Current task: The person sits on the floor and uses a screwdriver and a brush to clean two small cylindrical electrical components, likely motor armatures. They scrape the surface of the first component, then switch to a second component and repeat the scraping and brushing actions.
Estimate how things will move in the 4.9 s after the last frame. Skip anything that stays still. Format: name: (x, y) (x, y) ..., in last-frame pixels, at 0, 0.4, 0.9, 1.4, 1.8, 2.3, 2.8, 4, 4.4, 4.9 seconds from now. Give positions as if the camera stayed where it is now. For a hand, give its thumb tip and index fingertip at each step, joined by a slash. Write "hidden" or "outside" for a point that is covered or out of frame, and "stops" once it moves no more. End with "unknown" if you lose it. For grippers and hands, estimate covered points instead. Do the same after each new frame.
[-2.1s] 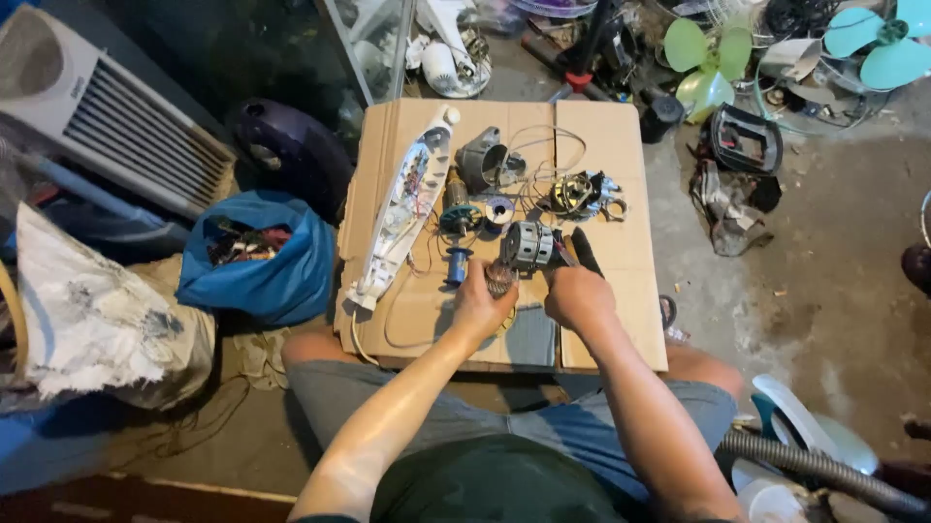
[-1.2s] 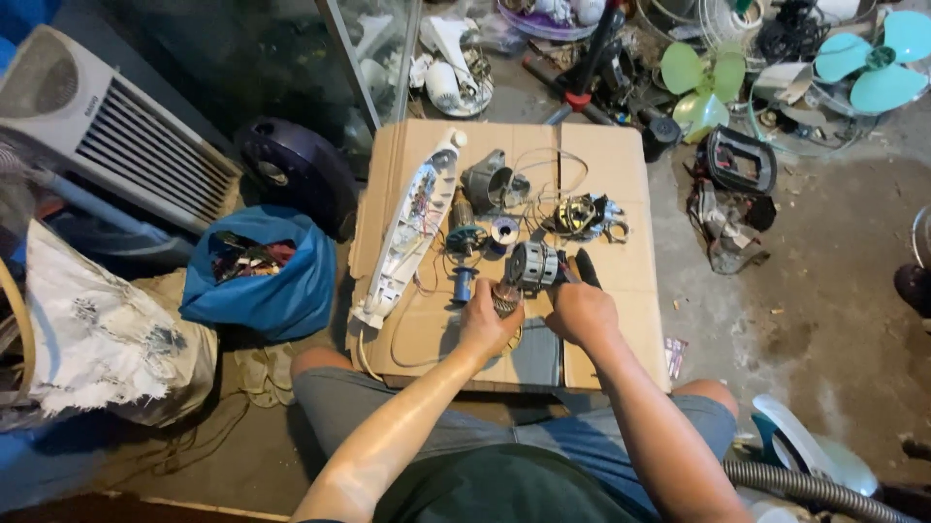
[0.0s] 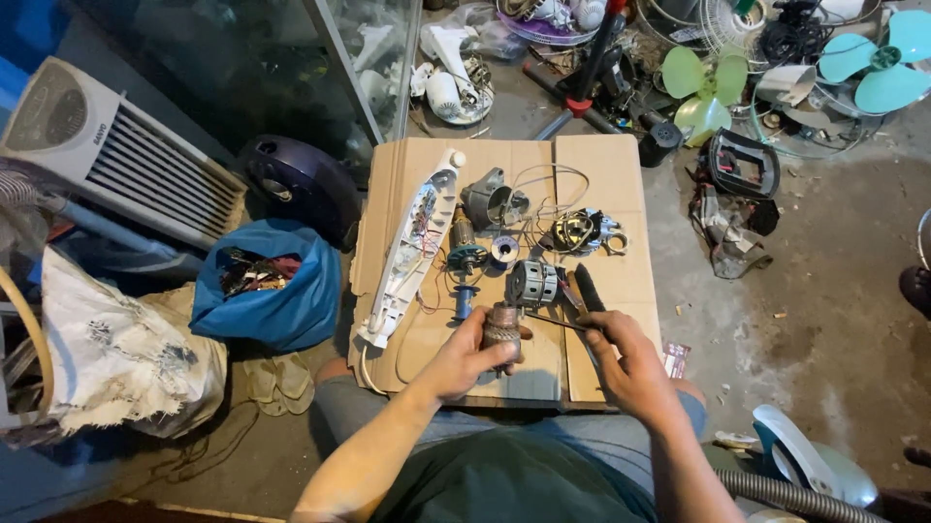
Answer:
cylindrical motor armature with copper commutator: (502, 336) (511, 354) (514, 353) (501, 351) (507, 347) (507, 346) (511, 347) (508, 348) (518, 349) (510, 347)
thin dark screwdriver: (573, 327) (560, 340) (537, 361) (567, 342) (559, 340) (557, 332) (560, 333) (562, 336) (533, 341) (554, 344)
left hand: (515, 347)/(508, 323) (524, 375)/(525, 342) (529, 383)/(514, 334) (522, 370)/(511, 334) (528, 371)/(506, 326) (526, 369)/(499, 324) (525, 377)/(519, 332) (524, 376)/(520, 325) (533, 370)/(525, 324) (525, 370)/(519, 326)
right hand: (590, 332)/(577, 319) (562, 331)/(558, 338) (545, 357)/(545, 354) (574, 334)/(574, 337) (563, 343)/(563, 335) (561, 334)/(564, 330) (564, 334)/(566, 331) (565, 335)/(568, 333) (547, 340)/(554, 337) (562, 344)/(562, 342)

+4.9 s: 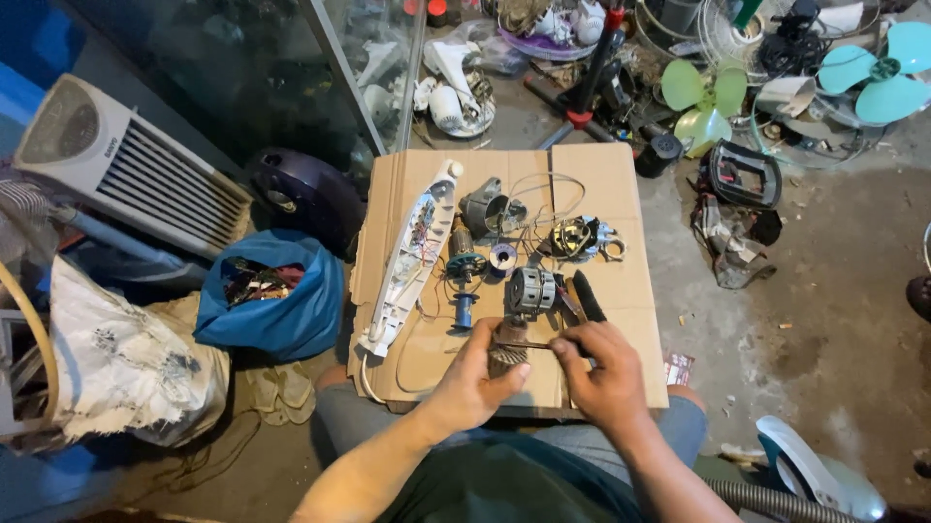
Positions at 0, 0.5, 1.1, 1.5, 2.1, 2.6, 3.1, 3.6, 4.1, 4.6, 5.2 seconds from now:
thin dark screwdriver: (551, 346) (550, 349) (542, 348) (560, 344) (527, 349) (552, 340) (555, 341) (557, 352) (537, 354) (556, 347) (549, 347)
left hand: (522, 372)/(517, 329) (521, 379)/(519, 335) (528, 377)/(522, 333) (517, 377)/(521, 336) (528, 378)/(522, 336) (530, 376)/(520, 339) (523, 371)/(520, 342) (517, 369)/(518, 339) (539, 389)/(514, 336) (520, 366)/(504, 334) (517, 365)/(499, 333)

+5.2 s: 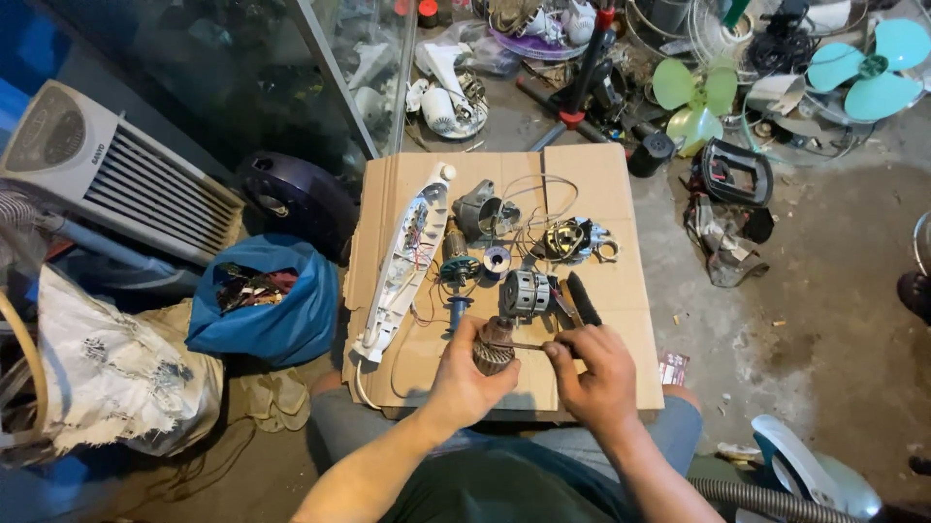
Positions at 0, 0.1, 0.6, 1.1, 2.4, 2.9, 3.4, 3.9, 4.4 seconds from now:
cylindrical motor armature with copper commutator: (495, 347) (503, 356) (499, 353) (498, 364) (506, 362) (505, 361) (501, 355) (502, 359) (494, 358)
thin dark screwdriver: (545, 347) (533, 353) (554, 352) (578, 341) (531, 355) (538, 355) (545, 345) (539, 356) (560, 345)
left hand: (513, 366)/(495, 334) (523, 374)/(509, 343) (515, 376)/(504, 342) (526, 396)/(501, 351) (522, 391)/(511, 346) (521, 386)/(512, 348) (517, 382)/(503, 345) (516, 385)/(507, 345) (509, 382)/(508, 349)
right hand: (551, 347)/(553, 344) (538, 354)/(541, 348) (564, 354)/(564, 346) (588, 339)/(580, 346) (539, 353)/(544, 350) (544, 350)/(552, 351) (554, 339)/(563, 342) (547, 351)/(556, 352) (573, 340)/(578, 341)

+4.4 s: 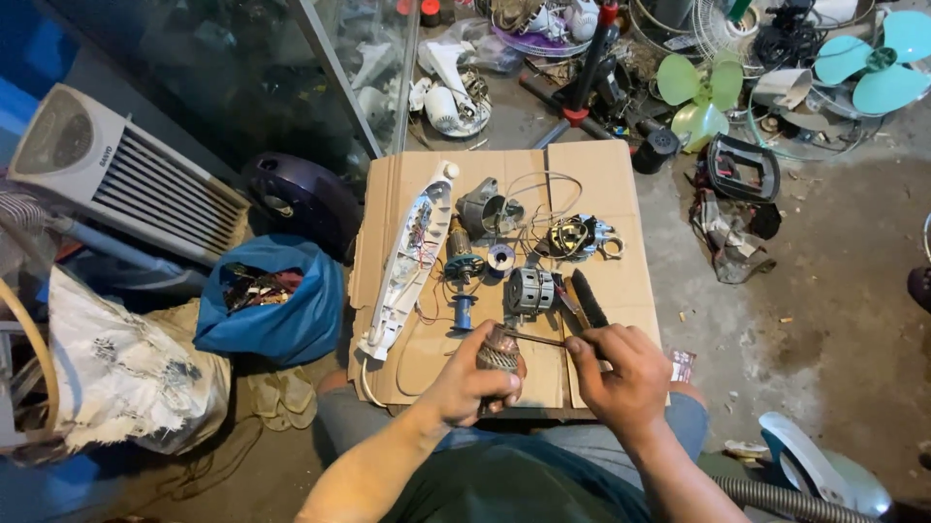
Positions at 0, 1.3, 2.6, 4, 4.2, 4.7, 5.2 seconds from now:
cylindrical motor armature with copper commutator: (498, 357) (500, 358) (503, 365) (512, 371) stops
thin dark screwdriver: (563, 344) (563, 348) (545, 359) (548, 368) (531, 375) (540, 369) (547, 362)
left hand: (512, 382)/(511, 349) (513, 386)/(511, 341) (501, 399)/(526, 349) (530, 390)/(509, 349) (533, 392)/(514, 350) (526, 382)/(507, 351) (529, 385)/(505, 347)
right hand: (576, 339)/(581, 340) (575, 343)/(580, 343) (549, 357)/(548, 356) (550, 368)/(557, 363) (539, 373)/(544, 371) (547, 371)/(549, 365) (552, 365)/(558, 359)

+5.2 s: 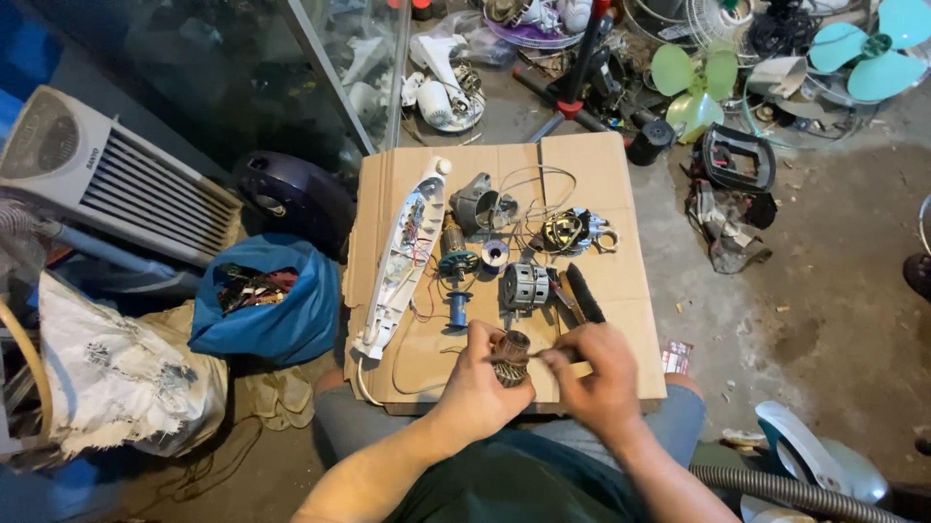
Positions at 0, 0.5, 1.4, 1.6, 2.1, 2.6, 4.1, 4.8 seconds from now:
thin dark screwdriver: (544, 354) (554, 338) (531, 354) (536, 348) (531, 352) (539, 352) (528, 354) (562, 350)
left hand: (526, 378)/(502, 341) (523, 383)/(500, 335) (521, 387)/(521, 340) (522, 385)/(519, 336) (524, 388)/(521, 345) (524, 390)/(520, 338) (517, 390)/(515, 316) (502, 388)/(502, 311)
right hand: (549, 358)/(555, 352) (561, 338)/(573, 339) (537, 351)/(549, 356) (541, 346)/(552, 347) (539, 351)/(549, 355) (541, 342)/(547, 355) (536, 352)/(541, 355) (565, 351)/(573, 346)

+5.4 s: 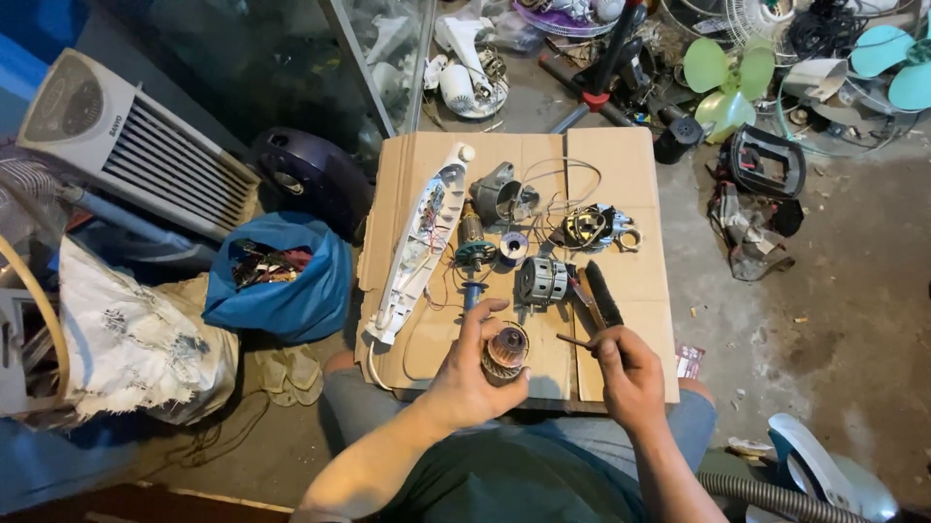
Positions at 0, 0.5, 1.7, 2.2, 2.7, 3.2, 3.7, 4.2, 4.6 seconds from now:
cylindrical motor armature with copper commutator: (503, 354) (519, 357) (504, 358) (514, 355) (512, 346) (511, 342) (487, 336) (519, 346) (522, 353)
thin dark screwdriver: (594, 346) (557, 353) (607, 336) (556, 350) (549, 359) (537, 348) (602, 351) (562, 336) (565, 337)
left hand: (521, 376)/(507, 303) (536, 377)/(517, 303) (528, 398)/(510, 333) (527, 380)/(508, 319) (522, 368)/(485, 301) (531, 362)/(493, 297) (518, 345)/(475, 293) (540, 369)/(514, 313) (541, 371)/(531, 329)
right hand: (609, 338)/(589, 350) (562, 358)/(567, 354) (615, 333)/(600, 343) (560, 352)/(571, 348) (555, 362)/(570, 385) (544, 352)/(556, 375) (598, 365)/(591, 365) (544, 368)/(539, 335) (533, 377)/(538, 345)

